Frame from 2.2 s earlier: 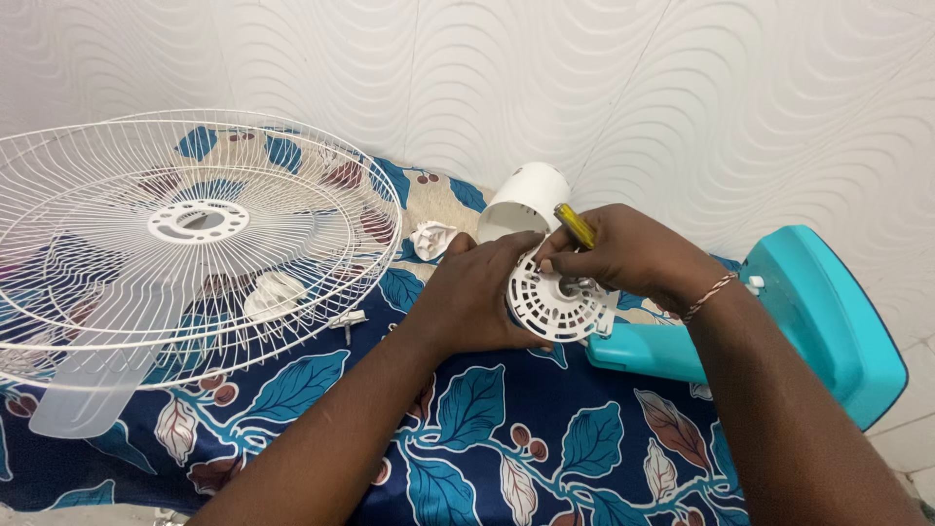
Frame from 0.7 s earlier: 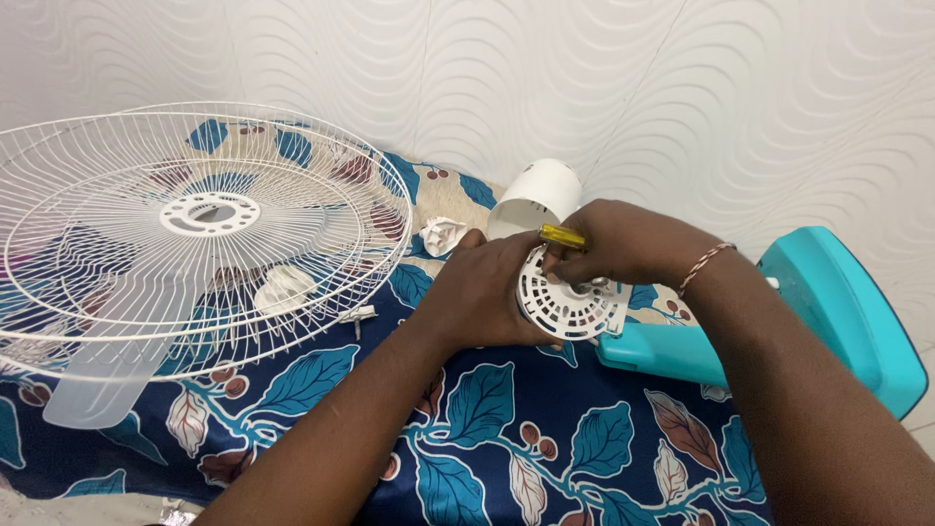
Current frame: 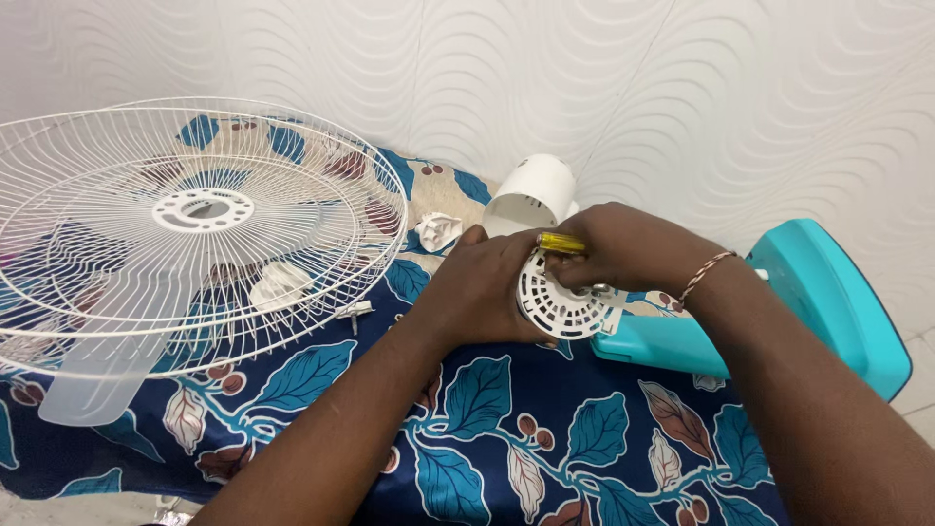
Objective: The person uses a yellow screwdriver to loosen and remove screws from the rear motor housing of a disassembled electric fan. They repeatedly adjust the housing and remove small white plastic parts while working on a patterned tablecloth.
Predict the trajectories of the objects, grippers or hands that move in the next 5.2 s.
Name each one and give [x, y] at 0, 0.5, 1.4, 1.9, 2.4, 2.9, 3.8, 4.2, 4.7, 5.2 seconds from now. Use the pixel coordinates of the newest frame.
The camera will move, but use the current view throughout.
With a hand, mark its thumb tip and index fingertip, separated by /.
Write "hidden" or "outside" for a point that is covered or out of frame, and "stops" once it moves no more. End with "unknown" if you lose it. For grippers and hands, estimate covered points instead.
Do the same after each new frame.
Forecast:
yellow screwdriver: [564, 244] [554, 249] [568, 224] [559, 229] stops
left hand: [551, 351]/[547, 235] [552, 351]/[548, 238] [547, 347]/[541, 233] [542, 350]/[542, 239] [540, 347]/[543, 243] [543, 352]/[530, 252] [545, 352]/[527, 239] stops
right hand: [555, 279]/[563, 264] [567, 288]/[554, 258] [554, 268]/[567, 263] [547, 274]/[567, 265] [554, 274]/[569, 265] [549, 272]/[567, 262] [543, 270]/[564, 257] [543, 271]/[557, 248] [543, 270]/[556, 254] [539, 269]/[546, 249]

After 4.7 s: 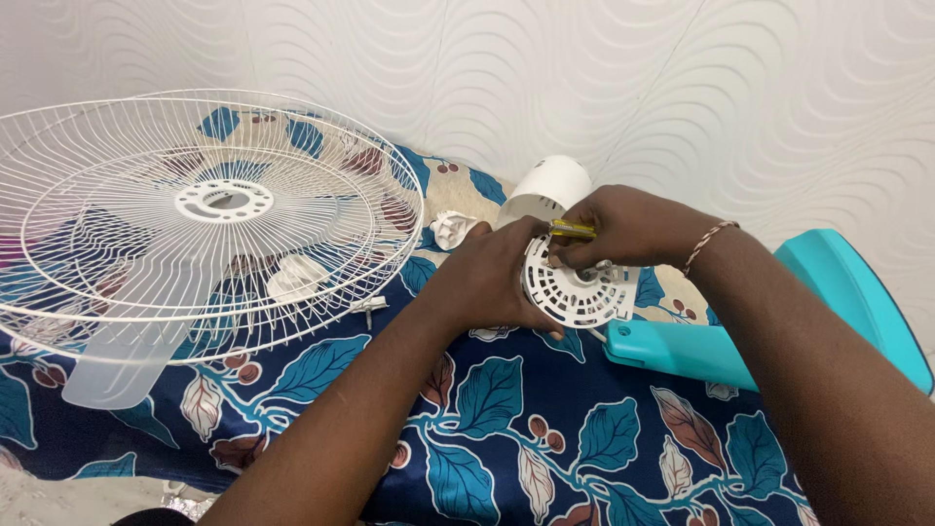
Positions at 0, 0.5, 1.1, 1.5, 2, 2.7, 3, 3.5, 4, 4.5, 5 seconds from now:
yellow screwdriver: [574, 231] [570, 232] [559, 243] [568, 244] [571, 242] [556, 251] [582, 232] [562, 235] [564, 232] [565, 231] [571, 237]
right hand: [555, 268]/[568, 253] [551, 267]/[558, 247] [557, 277]/[562, 251] [556, 281]/[569, 255] [557, 279]/[575, 256] [569, 287]/[570, 257] [561, 269]/[576, 257] [550, 272]/[569, 256] [547, 266]/[567, 238] [550, 265]/[564, 250] [555, 278]/[570, 255]

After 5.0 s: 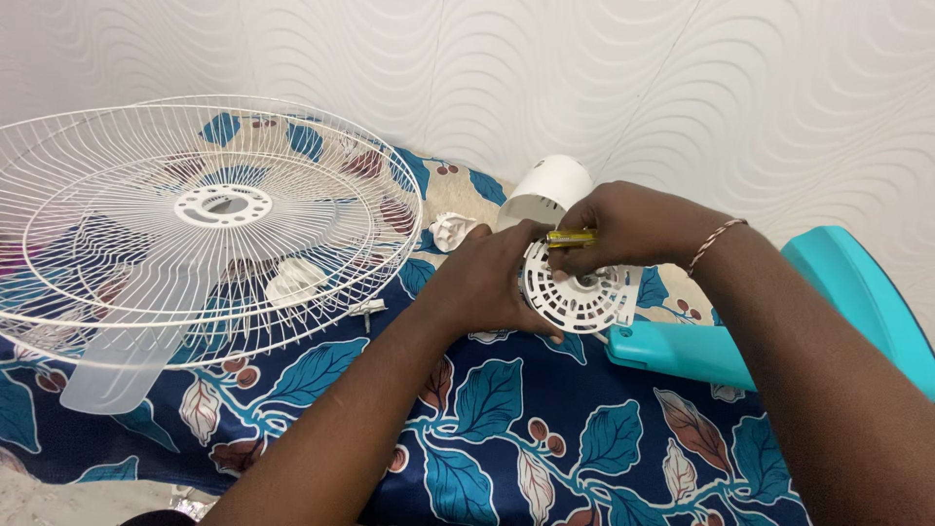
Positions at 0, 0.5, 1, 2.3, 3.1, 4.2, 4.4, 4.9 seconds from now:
yellow screwdriver: [573, 237] [561, 244] [573, 232] [561, 234] [563, 229] [594, 138] [583, 166] [585, 169]
fan motor with white vented housing: [577, 285] [574, 290] [577, 287] [575, 281] [575, 279] [569, 257] [567, 251] [563, 252]
left hand: [555, 350]/[546, 234] [553, 350]/[548, 244] [551, 350]/[540, 243] [553, 348]/[541, 240] [555, 346]/[537, 237] [564, 318]/[541, 211] [563, 308]/[535, 209] [564, 306]/[537, 209]
right hand: [557, 279]/[572, 255] [565, 280]/[578, 264] [556, 272]/[579, 259] [555, 269]/[570, 250] [552, 263]/[567, 251] [581, 153]/[583, 105] [579, 156]/[589, 92] [580, 159]/[599, 112]

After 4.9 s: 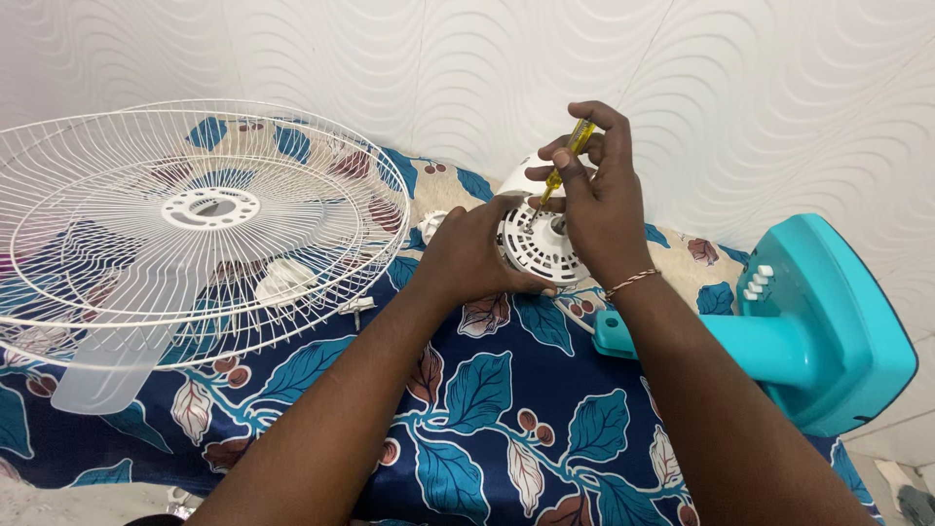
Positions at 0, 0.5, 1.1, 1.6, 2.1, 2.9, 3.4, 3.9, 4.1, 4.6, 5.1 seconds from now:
yellow screwdriver: [564, 162] [558, 169] [544, 176] [541, 164] [536, 175] [536, 177] [532, 177] [532, 175] [537, 176] [529, 176] [529, 180]
left hand: [547, 297]/[520, 203] [547, 296]/[517, 203] [546, 292]/[517, 202] [545, 293]/[516, 202] [549, 294]/[503, 145] [544, 296]/[515, 169] [542, 296]/[513, 174] stops
right hand: [558, 153]/[576, 107] [537, 164]/[557, 126] [518, 179]/[528, 126] [520, 152]/[529, 103] [515, 162]/[518, 106] [520, 173]/[523, 119] [517, 166]/[521, 126] [511, 169]/[514, 123] [525, 162]/[524, 106] [515, 160]/[516, 123] [515, 165]/[518, 123]

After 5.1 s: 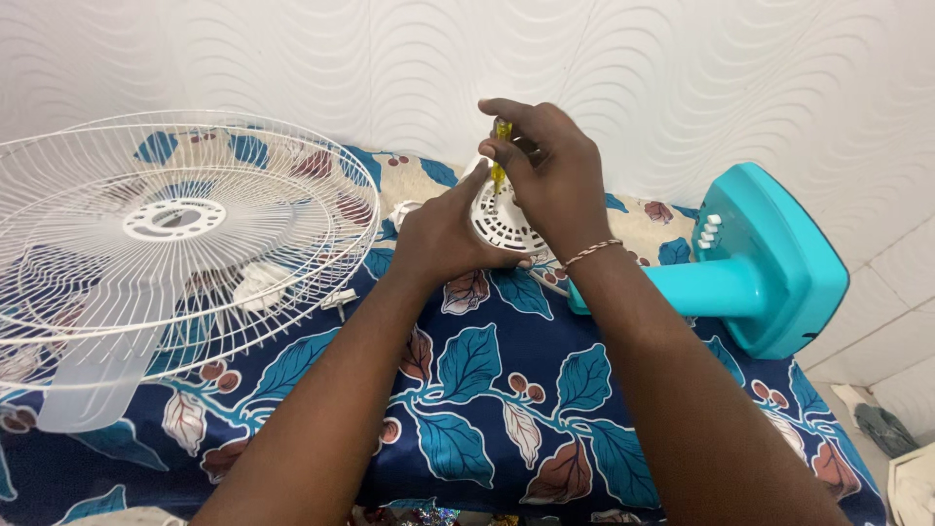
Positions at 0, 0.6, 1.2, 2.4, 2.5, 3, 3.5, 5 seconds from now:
yellow screwdriver: [501, 158] [493, 153] [498, 157] [494, 163] [501, 163] [507, 159] [496, 162] [523, 198]
left hand: [525, 268]/[482, 160] [526, 269]/[482, 161] [523, 269]/[478, 159] [525, 268]/[469, 146] [526, 269]/[471, 145] [524, 268]/[470, 152] [522, 267]/[473, 159] [525, 267]/[473, 160]
right hand: [486, 145]/[484, 104] [479, 138]/[475, 112] [480, 141]/[482, 117] [491, 158]/[482, 117] [497, 155]/[486, 89] [500, 159]/[491, 111] [491, 148]/[482, 107] [505, 193]/[525, 173]

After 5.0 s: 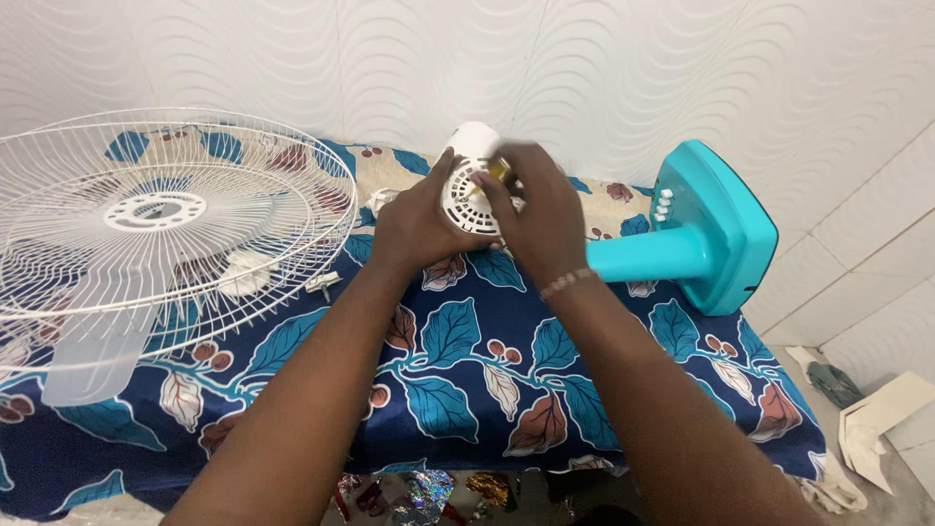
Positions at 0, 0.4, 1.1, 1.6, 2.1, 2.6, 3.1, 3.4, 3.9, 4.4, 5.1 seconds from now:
yellow screwdriver: [491, 177] [559, 249] [522, 276] [504, 283] [553, 293] stops
fan motor with white vented housing: [478, 199] [490, 196] [488, 197] [490, 199] [496, 198] [500, 205] [494, 218] [493, 217] [490, 206] [487, 219] [492, 221]
left hand: [498, 245]/[445, 147] [499, 253]/[447, 146] [495, 252]/[450, 145] [494, 250]/[456, 145] [494, 248]/[465, 149] [482, 259]/[471, 161] [499, 276]/[468, 155] [497, 271]/[469, 158] [479, 239]/[462, 155] [451, 174]/[471, 218] [474, 196]/[476, 209]
right hand: [474, 173]/[492, 153] [570, 244]/[577, 238] [529, 273]/[532, 260] [519, 267]/[531, 240] [486, 256]/[531, 218] [512, 235]/[508, 217] [534, 230]/[515, 216] [530, 235]/[521, 219] [497, 260]/[539, 208] [458, 267]/[545, 203] [448, 255]/[538, 204]

